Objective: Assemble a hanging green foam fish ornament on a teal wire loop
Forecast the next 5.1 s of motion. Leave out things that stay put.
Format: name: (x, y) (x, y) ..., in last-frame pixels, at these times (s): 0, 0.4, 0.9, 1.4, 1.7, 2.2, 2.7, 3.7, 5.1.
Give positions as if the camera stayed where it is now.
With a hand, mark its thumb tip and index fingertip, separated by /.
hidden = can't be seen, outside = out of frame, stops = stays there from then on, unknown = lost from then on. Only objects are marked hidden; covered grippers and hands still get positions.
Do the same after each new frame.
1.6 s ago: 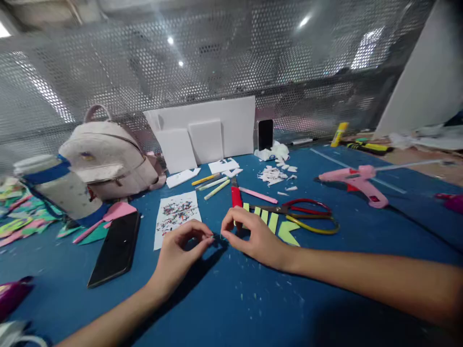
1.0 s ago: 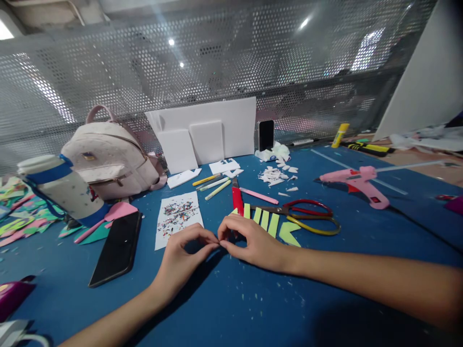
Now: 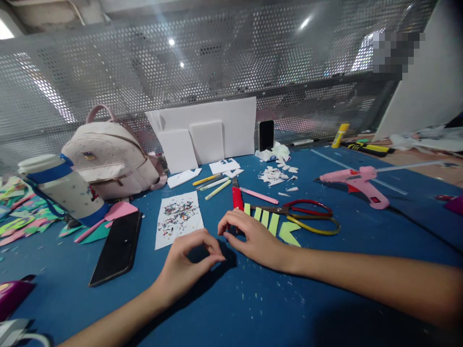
teal wire loop: (221, 238) (220, 222) (218, 227) stops
left hand: (223, 253)/(219, 259) (203, 226)/(200, 227) (214, 244)/(214, 249) (185, 208)/(189, 205) (177, 210)/(183, 211) (176, 209)/(179, 211) (174, 208)/(178, 208) (180, 208)/(176, 208) (207, 231)/(212, 225)
right hand: (228, 234)/(222, 238) (235, 215)/(226, 210) (219, 247)/(218, 245) (218, 243)/(219, 245) (218, 244)/(219, 248) (219, 245)/(220, 248) (219, 244)/(220, 247) (217, 245)/(220, 247) (225, 233)/(228, 238)

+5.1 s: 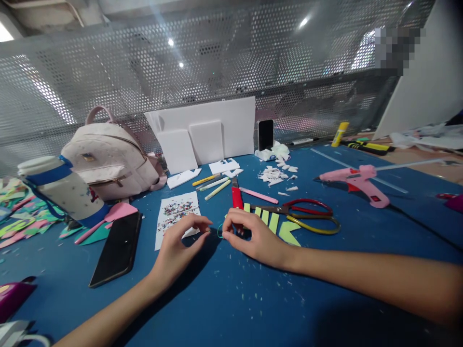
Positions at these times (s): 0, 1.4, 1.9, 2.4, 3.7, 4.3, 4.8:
left hand: (207, 231)/(212, 225) (210, 235)/(214, 231) (212, 239)/(218, 238) (218, 244)/(220, 242) (216, 242)/(219, 241) (160, 213)/(164, 215) (161, 212)/(166, 212)
right hand: (225, 233)/(228, 238) (225, 234)/(228, 238) (224, 238)/(227, 242) (221, 243)/(224, 244) stops

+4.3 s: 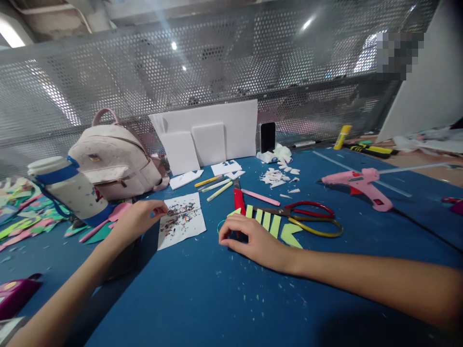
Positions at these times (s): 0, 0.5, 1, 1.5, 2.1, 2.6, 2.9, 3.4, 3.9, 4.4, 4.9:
left hand: (162, 213)/(166, 215) (164, 212)/(168, 213) (164, 214)/(166, 216) (162, 212)/(162, 213) (198, 224)/(201, 225) (213, 241)/(215, 243) stops
right hand: (220, 242)/(223, 246) (220, 242)/(223, 246) (221, 242)/(223, 246) (221, 242)/(223, 247) (221, 236)/(223, 240) (224, 236)/(227, 241) stops

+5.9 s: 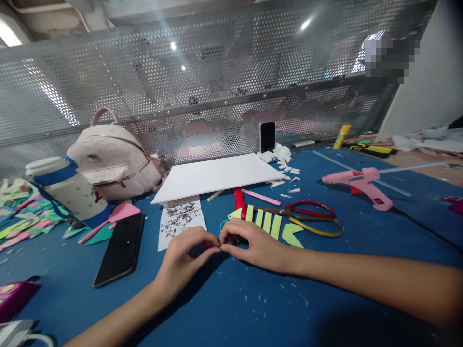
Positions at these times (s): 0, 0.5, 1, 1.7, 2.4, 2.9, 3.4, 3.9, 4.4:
teal wire loop: (221, 226) (223, 232) (223, 229) (229, 240) (232, 247) (233, 242) stops
large white foam board: (216, 175) (216, 175) (216, 175) (216, 175) (216, 143) (209, 131) (210, 132) (211, 119) (211, 119)
small white foam sheet: (180, 154) (180, 154) (180, 154) (180, 154) (180, 154) (180, 154) (180, 154) (180, 154) (197, 164)
left hand: (220, 248)/(219, 250) (227, 264)/(227, 265) (221, 252)/(222, 256) (214, 206)/(220, 202) (212, 153)/(213, 139) (189, 129)/(182, 122) (179, 144)/(173, 139) (220, 187)/(220, 181) (213, 177)/(216, 172)

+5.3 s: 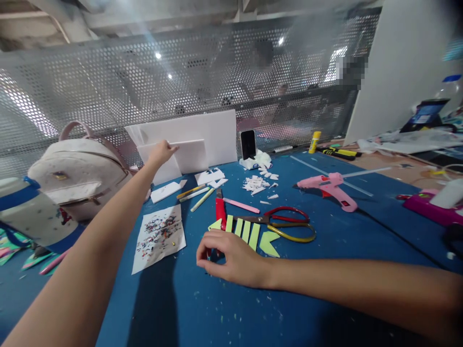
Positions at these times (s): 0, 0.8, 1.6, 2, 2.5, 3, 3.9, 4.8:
teal wire loop: (210, 256) (209, 258) (205, 266) (204, 265) (205, 267) (205, 265) (206, 253) (200, 236)
tiny green bead: hidden hidden hidden hidden hidden hidden (198, 235) (197, 254)
left hand: (176, 150)/(173, 147) (180, 148)/(177, 144) (144, 223)/(149, 221) (148, 225)/(151, 227) (151, 223)/(152, 226) (153, 222)/(153, 225) (195, 234)/(196, 236) (198, 252)/(197, 254)
right hand: (199, 263)/(201, 266) (198, 264)/(200, 267) (198, 264)/(199, 268) (197, 262)/(199, 266) (197, 262)/(199, 266) (197, 261)/(199, 265) (199, 246)/(202, 250) (206, 256)/(208, 256)

